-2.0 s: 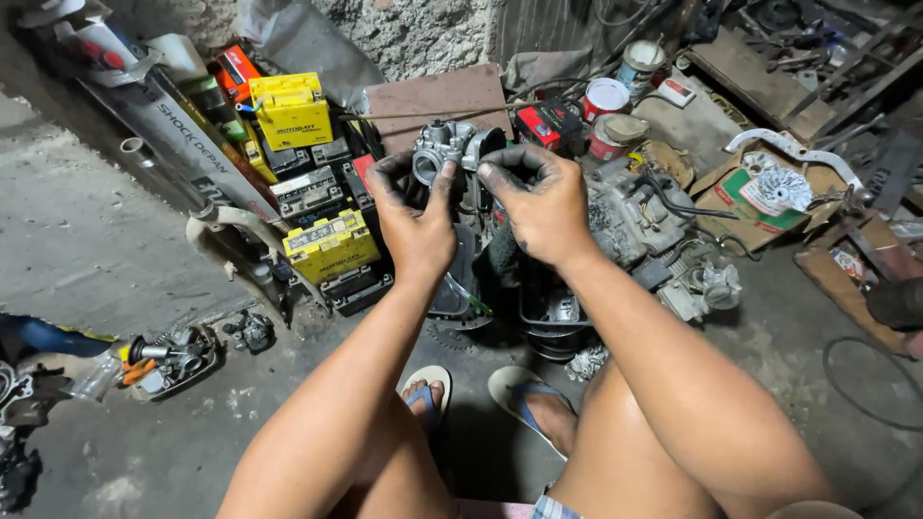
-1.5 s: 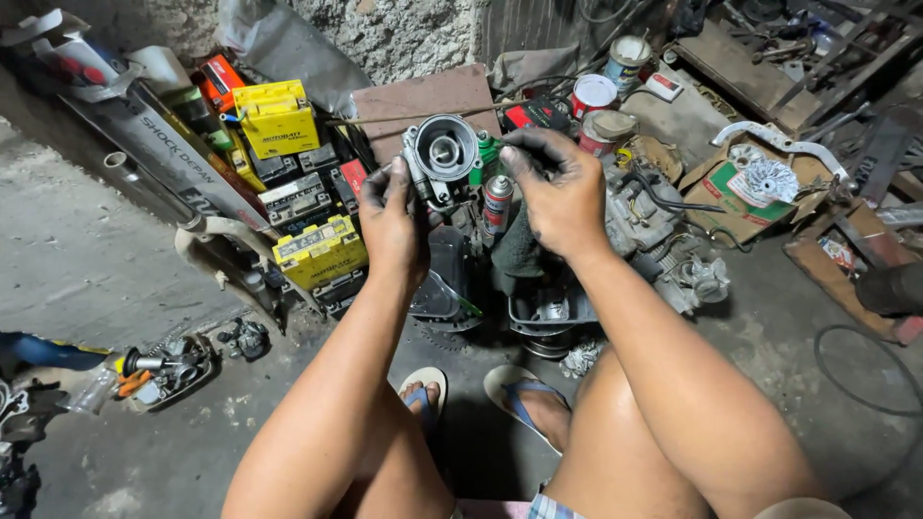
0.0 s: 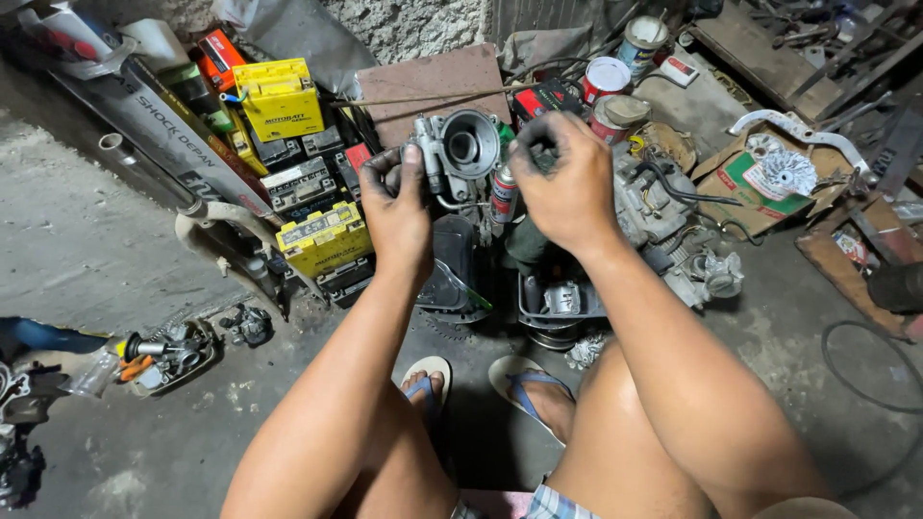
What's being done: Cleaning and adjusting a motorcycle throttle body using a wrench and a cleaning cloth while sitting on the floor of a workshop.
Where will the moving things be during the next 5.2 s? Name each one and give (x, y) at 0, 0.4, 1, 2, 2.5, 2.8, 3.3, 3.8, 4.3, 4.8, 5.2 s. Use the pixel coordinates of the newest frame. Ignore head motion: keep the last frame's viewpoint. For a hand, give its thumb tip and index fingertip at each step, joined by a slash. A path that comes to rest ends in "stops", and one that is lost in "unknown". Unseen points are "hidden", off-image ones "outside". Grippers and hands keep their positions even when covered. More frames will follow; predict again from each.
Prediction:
silver metal throttle body: (456, 156) (454, 156) (459, 156) (439, 146) (439, 159) (446, 166) (456, 179) (442, 174) (460, 180) (437, 173) (460, 179)
dark green cleaning cloth: (528, 231) (530, 219) (523, 220) (516, 218) (520, 226) (515, 228) (504, 232) (493, 239) (518, 223) (501, 245) (511, 232)
left hand: (409, 156)/(406, 158) (402, 158)/(417, 159) (423, 160)/(407, 154) (385, 155)/(400, 150) (387, 158)/(390, 158) (390, 154)/(383, 163) (420, 160)/(403, 170) (428, 163)/(397, 164) (420, 164)/(406, 173) (430, 162)/(395, 159) (417, 158)/(406, 171)
right hand: (520, 153)/(527, 149) (521, 139)/(524, 121) (510, 141)/(512, 125) (510, 144)/(512, 132) (512, 139)/(524, 127) (508, 153)/(507, 140) (493, 171)/(486, 164) (495, 207)/(486, 193) (516, 142)/(521, 124) (483, 195)/(482, 187) (507, 164)/(505, 148)

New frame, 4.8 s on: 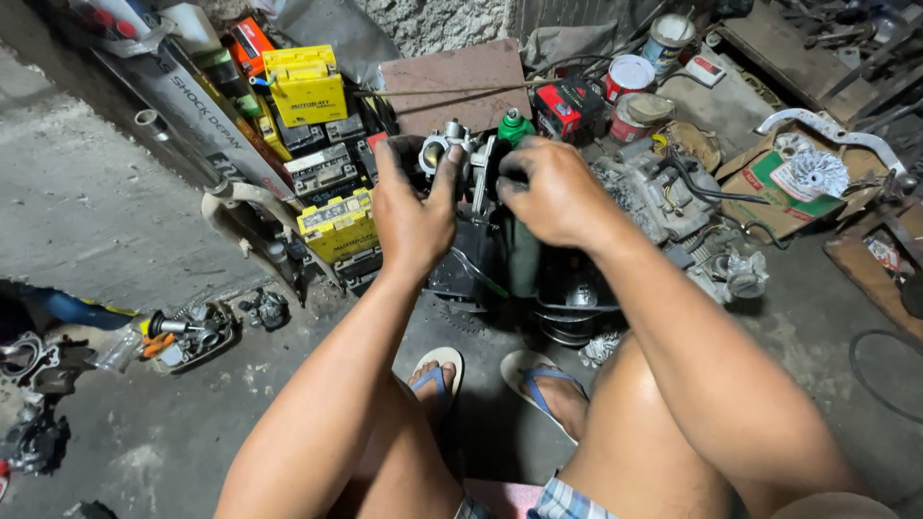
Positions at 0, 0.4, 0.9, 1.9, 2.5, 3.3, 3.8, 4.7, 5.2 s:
silver metal throttle body: (459, 163) (480, 171) (477, 177) (471, 189) (470, 178) (464, 153) (460, 161) (469, 166) (451, 150)
dark green cleaning cloth: (519, 238) (530, 224) (521, 230) (518, 224) (511, 219) (503, 216) (535, 184) (508, 185) (497, 225)
left hand: (452, 151)/(418, 148) (439, 149)/(427, 162) (464, 155)/(441, 162) (436, 164)/(438, 184) (455, 164)/(436, 170) (441, 147)/(411, 146) (410, 149)/(421, 143) (433, 148)/(428, 148) (429, 149)/(409, 140)
right hand: (504, 187)/(503, 179) (529, 156)/(527, 140) (510, 167)/(506, 152) (521, 151)/(527, 139) (500, 186)/(494, 168) (495, 164)/(487, 146) (563, 133)/(563, 108) (507, 195)/(498, 147) (494, 170)/(493, 135)

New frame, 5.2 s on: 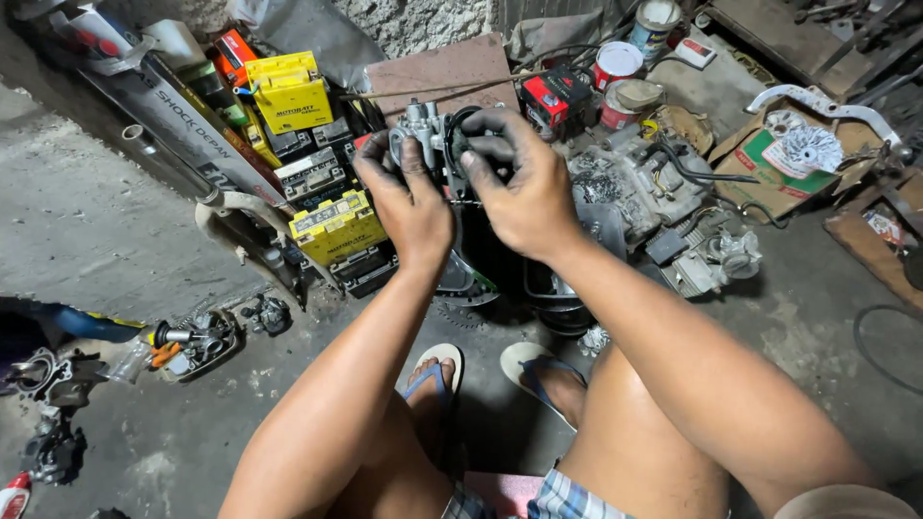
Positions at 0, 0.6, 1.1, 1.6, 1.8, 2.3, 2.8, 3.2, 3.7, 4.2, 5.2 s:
silver metal throttle body: (433, 144) (446, 149) (441, 151) (464, 176) (470, 182) (458, 214) (454, 173) (461, 155) (465, 158) (473, 140) (446, 132)
dark green cleaning cloth: (479, 216) (494, 191) (506, 190) (499, 219) (501, 233) (498, 247) (544, 189) (533, 187) (516, 206) (517, 212) (490, 214)
left hand: (410, 145)/(391, 136) (390, 146)/(407, 143) (407, 160)/(421, 144) (426, 155)/(445, 169) (439, 157)/(440, 173) (441, 168)/(446, 183) (414, 166)/(426, 159) (428, 151)/(450, 144) (430, 142)/(452, 154) (413, 119)/(462, 152) (436, 130)/(423, 134)
right hand: (474, 162)/(469, 127) (502, 146)/(507, 93) (521, 132)/(526, 99) (500, 141)/(497, 111) (495, 167)/(481, 144) (473, 198)/(455, 163) (556, 115)/(559, 89) (544, 125)/(562, 84) (506, 133)/(507, 128) (529, 133)/(523, 111) (487, 173)/(478, 163)

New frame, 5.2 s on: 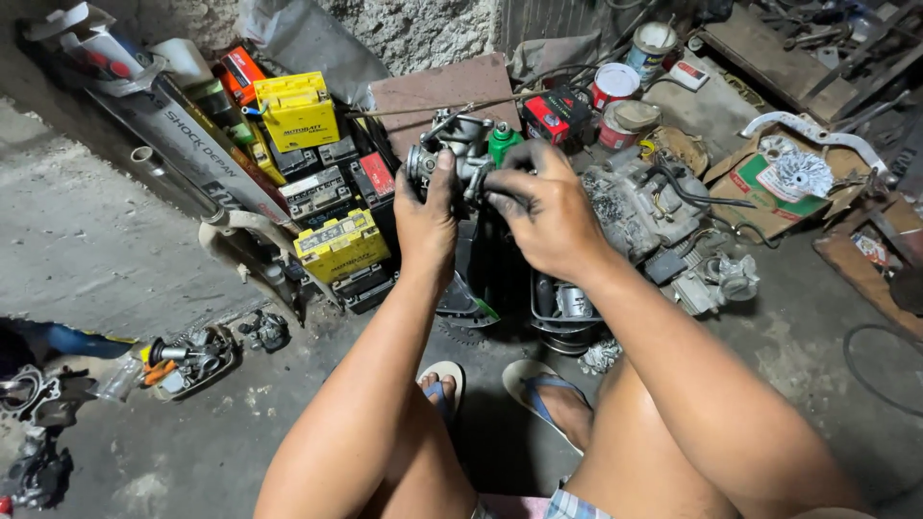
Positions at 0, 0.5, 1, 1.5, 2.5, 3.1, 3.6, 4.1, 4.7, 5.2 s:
silver metal throttle body: (453, 156) (458, 155) (459, 158) (464, 151) (464, 155) (467, 159) (473, 163) (467, 154) (478, 159) (459, 153)
dark green cleaning cloth: (498, 238) (497, 204) (505, 205) (523, 182) (509, 171) (517, 144) (514, 141) (515, 154) (516, 161) (518, 174)
left hand: (444, 154)/(429, 156) (457, 157)/(442, 155) (474, 161)/(441, 141) (448, 161)/(441, 144) (474, 161)/(447, 148) (491, 170)/(456, 157) (505, 175)/(461, 165) (479, 145)/(445, 142) (460, 150)/(450, 153) (402, 136)/(438, 140)
right hand: (495, 198)/(487, 189) (505, 160)/(502, 143) (512, 174)/(495, 158) (571, 140)/(574, 118) (542, 162)/(531, 146) (538, 159)/(531, 134) (529, 152)/(525, 125) (539, 163)/(533, 140) (542, 157)/(538, 135) (539, 171)/(529, 155)

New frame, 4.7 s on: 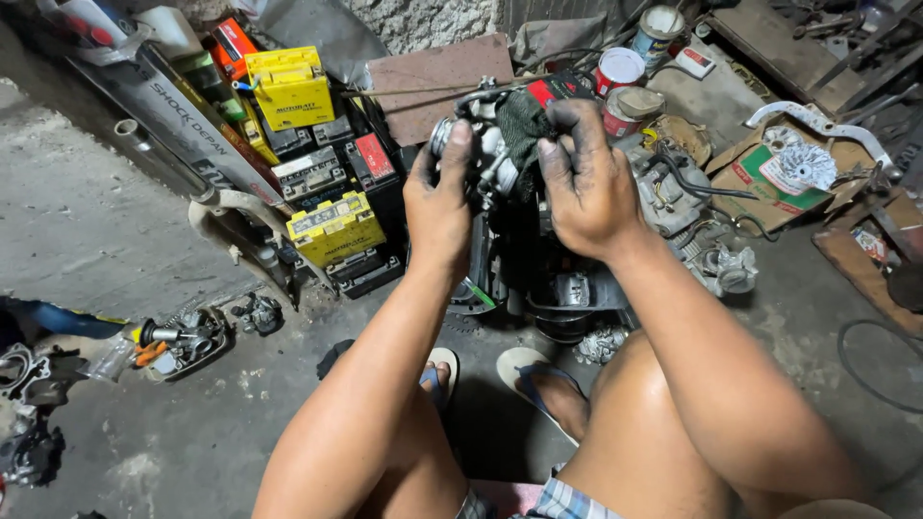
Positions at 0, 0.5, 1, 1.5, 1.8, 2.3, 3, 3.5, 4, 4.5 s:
silver metal throttle body: (479, 141) (459, 135) (463, 138) (478, 143) (468, 139) (462, 144) (444, 130) (456, 135) (446, 132) (444, 129)
dark green cleaning cloth: (519, 144) (520, 158) (527, 148) (507, 132) (522, 141) (512, 141) (522, 152) (501, 162) (533, 174) (497, 184)
left hand: (461, 131)/(450, 135) (400, 115)/(438, 122) (405, 121)/(447, 135) (437, 125)/(459, 138) (422, 129)/(454, 151) (475, 129)/(442, 137) (418, 139)/(427, 122) (462, 153)/(429, 117) (408, 141)/(433, 149) (416, 130)/(433, 142)
right hand: (546, 140)/(543, 117) (542, 155)/(532, 138) (564, 147)/(554, 130) (540, 145)/(524, 121) (557, 142)/(538, 126) (535, 138)/(522, 117) (570, 138)/(573, 107) (522, 158)/(520, 121) (577, 131)/(587, 106) (510, 181)/(496, 163)

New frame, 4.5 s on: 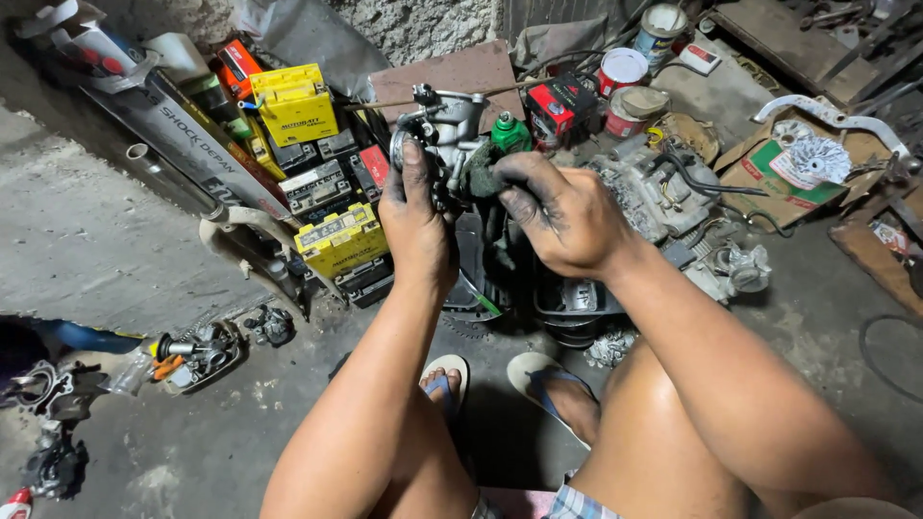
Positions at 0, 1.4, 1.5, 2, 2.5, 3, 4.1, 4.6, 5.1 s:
silver metal throttle body: (440, 141) (430, 135) (431, 137) (454, 138) (450, 143) (468, 153) (452, 196) (470, 206) (466, 189)
dark green cleaning cloth: (493, 195) (494, 195) (515, 197) (505, 221) (506, 236) (508, 242) (486, 154) (497, 151) (509, 157)
left hand: (412, 144)/(430, 155) (407, 136)/(414, 147) (404, 138)/(415, 149) (422, 124)/(433, 119) (386, 136)/(438, 137) (420, 140)/(460, 168) (398, 151)/(436, 163) (433, 160)/(449, 170) (436, 159)/(409, 126)
right hand: (506, 191)/(492, 173) (511, 160)/(495, 146) (536, 142)/(523, 130) (501, 141)/(490, 129) (497, 149)/(500, 138) (509, 150)/(510, 134) (488, 169)/(480, 163) (502, 157)/(491, 143) (518, 154)/(504, 155)

